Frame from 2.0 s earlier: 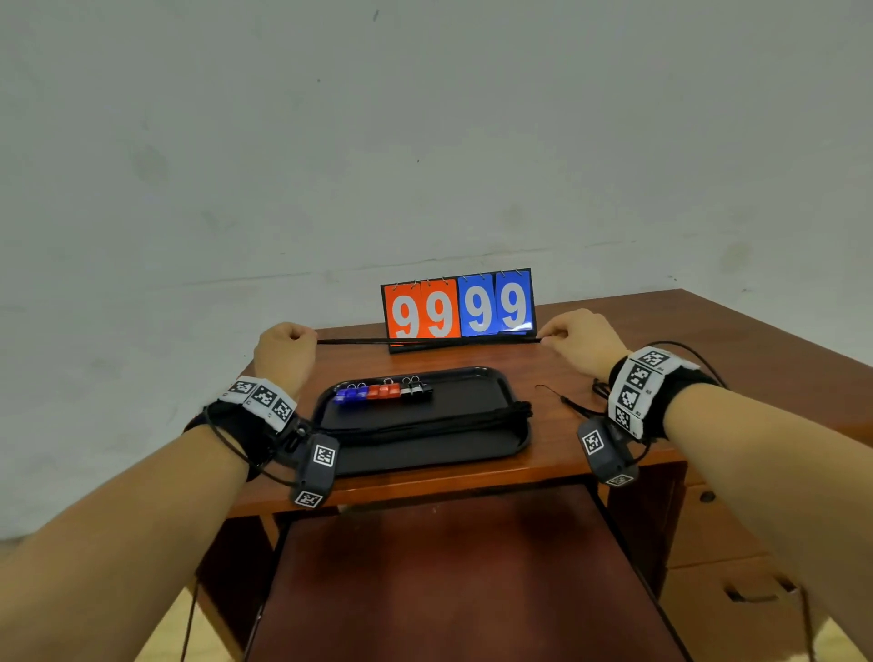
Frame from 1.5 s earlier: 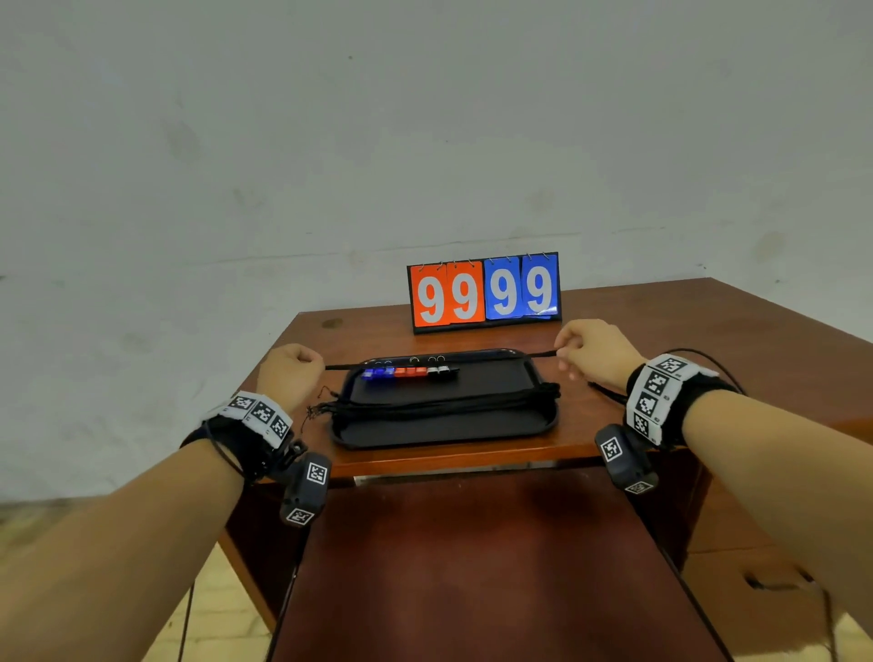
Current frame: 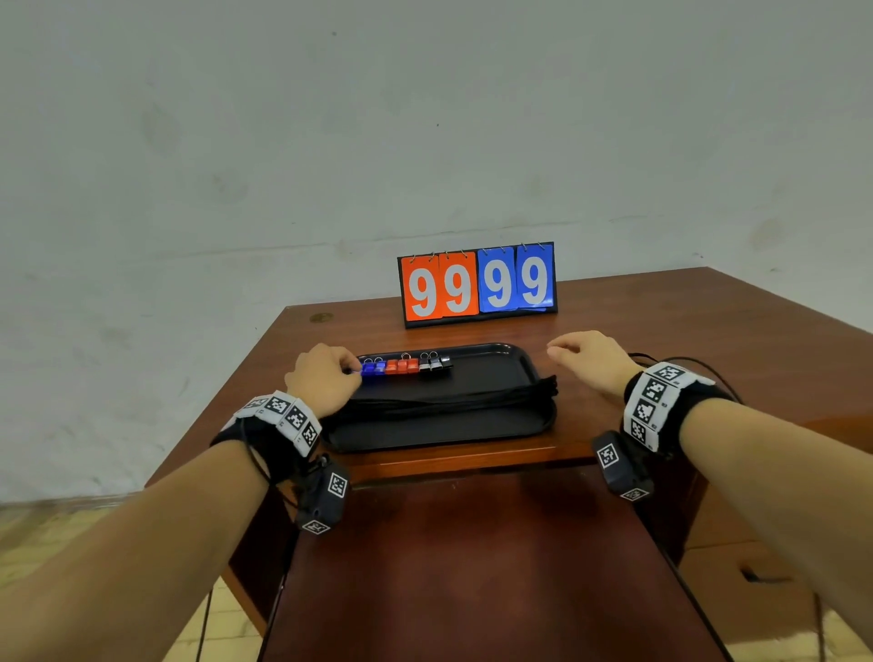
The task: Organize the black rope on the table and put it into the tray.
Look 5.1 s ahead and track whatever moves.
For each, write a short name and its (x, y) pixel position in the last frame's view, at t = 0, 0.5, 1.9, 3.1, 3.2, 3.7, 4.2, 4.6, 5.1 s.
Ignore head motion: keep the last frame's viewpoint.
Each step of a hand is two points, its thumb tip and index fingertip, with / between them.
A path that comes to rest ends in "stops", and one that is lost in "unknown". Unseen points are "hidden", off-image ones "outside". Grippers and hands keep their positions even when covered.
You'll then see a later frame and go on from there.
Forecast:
black rope: (612, 387) (612, 387) (627, 376) (561, 286) (538, 288) (429, 328) (436, 379) (437, 393) (437, 400)
left hand: (359, 375)/(364, 372) (499, 350)/(506, 346) (610, 361)/(615, 367) (448, 264)/(453, 263) (406, 271)/(410, 268) (302, 337)/(304, 331) (315, 385)/(326, 384) (318, 393)/(323, 391) (321, 400)/(327, 400)
right hand: (550, 348)/(547, 345) (635, 343)/(633, 321) (662, 376)/(638, 371) (575, 282)/(566, 285) (560, 287)/(551, 290) (541, 325)/(531, 325) (556, 372)/(546, 373) (549, 379)/(546, 378) (541, 383)/(540, 383)

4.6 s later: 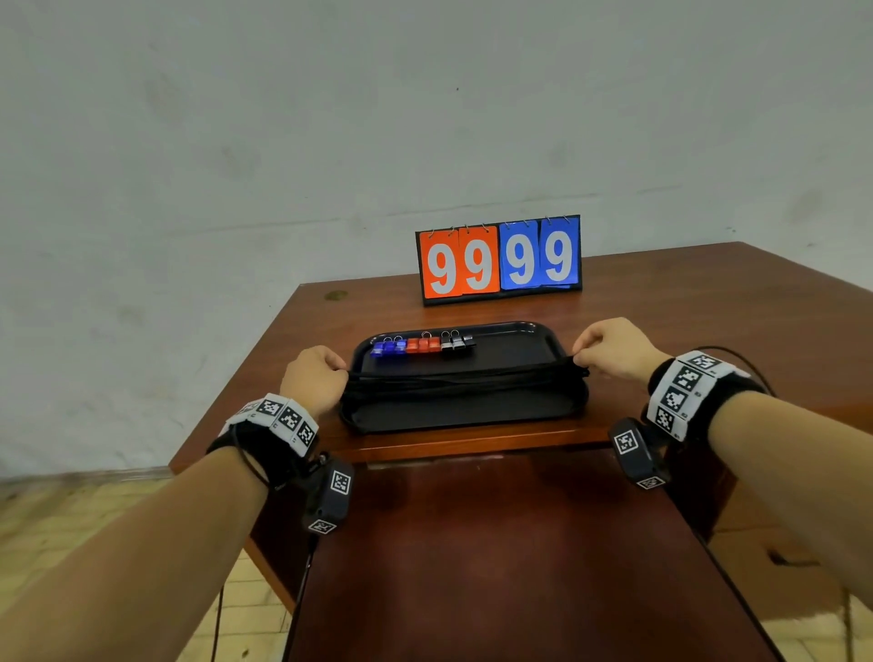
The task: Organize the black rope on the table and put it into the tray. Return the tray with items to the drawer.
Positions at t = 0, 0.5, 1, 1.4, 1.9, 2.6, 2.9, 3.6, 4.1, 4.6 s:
black tray: (462, 377) (462, 377) (462, 377) (462, 377) (462, 377) (462, 376) (463, 378) (481, 438) (487, 562) (503, 629)
left hand: (340, 373)/(345, 370) (343, 380)/(350, 379) (386, 395)/(388, 381) (359, 390)/(372, 393) (352, 358)/(363, 363) (347, 371)/(354, 376) (343, 377)/(356, 374) (332, 430)/(331, 431) (302, 542)/(292, 543) (307, 600)/(301, 594)
right hand: (580, 360)/(578, 359) (572, 364)/(571, 363) (551, 391)/(534, 366) (564, 384)/(543, 375) (568, 353)/(562, 339) (559, 362)/(562, 365) (574, 366)/(560, 364) (630, 423)/(616, 415) (672, 519)/(662, 510) (689, 582)/(683, 568)

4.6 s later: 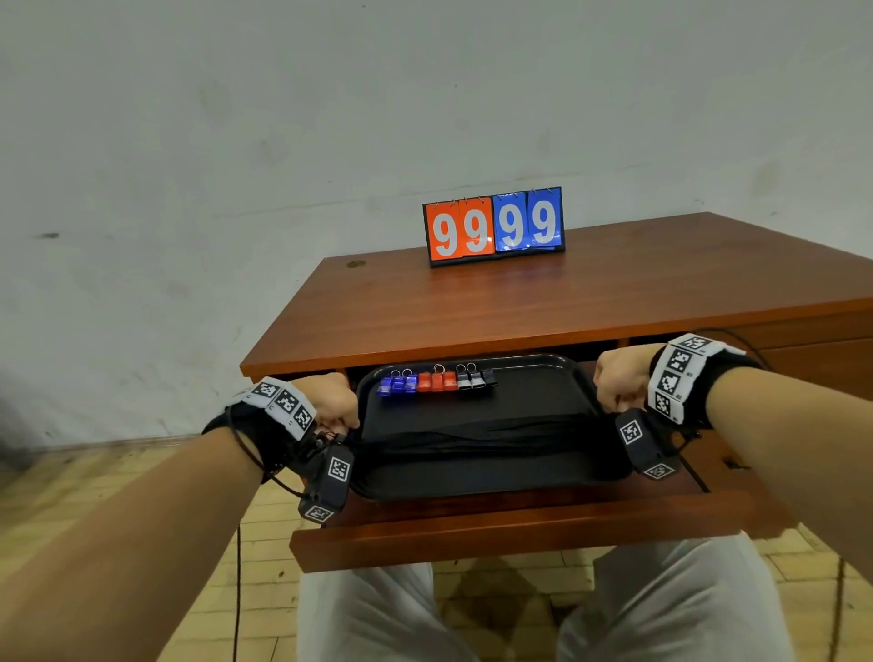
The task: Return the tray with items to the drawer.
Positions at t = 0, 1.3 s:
black tray: (486, 427) (489, 448)
left hand: (351, 430)/(346, 430) (369, 452)/(366, 446)
right hand: (620, 411)/(615, 401) (615, 427)/(611, 423)

